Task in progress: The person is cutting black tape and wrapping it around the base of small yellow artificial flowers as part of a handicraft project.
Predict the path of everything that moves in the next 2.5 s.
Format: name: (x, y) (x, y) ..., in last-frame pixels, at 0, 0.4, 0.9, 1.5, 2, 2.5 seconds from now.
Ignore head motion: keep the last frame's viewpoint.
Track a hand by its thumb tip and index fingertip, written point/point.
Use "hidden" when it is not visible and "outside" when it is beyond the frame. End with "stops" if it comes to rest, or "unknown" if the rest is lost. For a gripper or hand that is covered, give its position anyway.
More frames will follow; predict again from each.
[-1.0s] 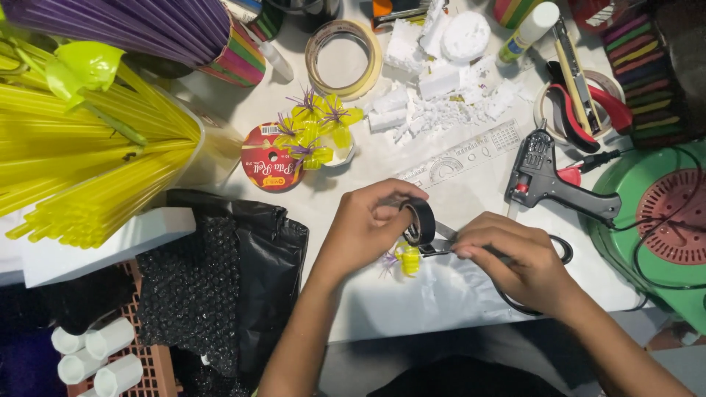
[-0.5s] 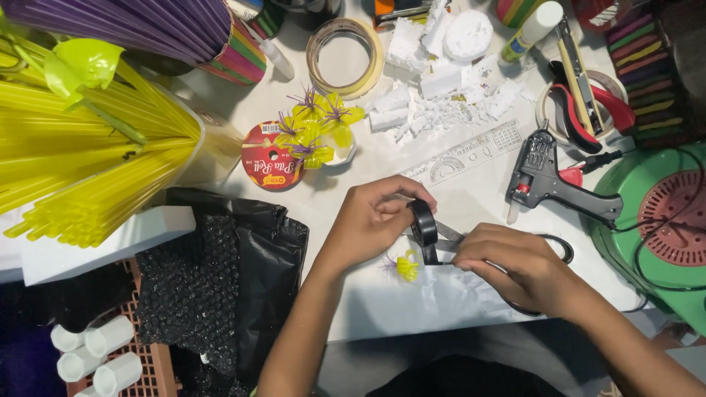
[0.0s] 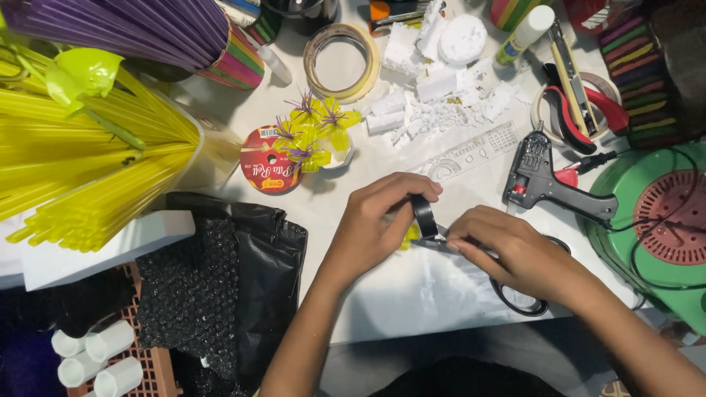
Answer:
black tape roll: (422, 216) (427, 211) (421, 198) (417, 200) (415, 203) (390, 227)
small yellow artificial flower with purple stamens: (411, 235) (418, 233) (419, 224) (418, 228) (421, 236) (431, 260)
left hand: (404, 204)/(432, 200) (417, 193)/(444, 189) (408, 181)/(424, 174) (397, 180)/(421, 175) (390, 183)/(412, 176) (384, 212)/(386, 206)
right hand: (453, 250)/(451, 244) (443, 245)/(444, 215) (453, 218)/(452, 212) (443, 210)/(437, 199) (443, 216)/(440, 215) (443, 239)/(440, 237)

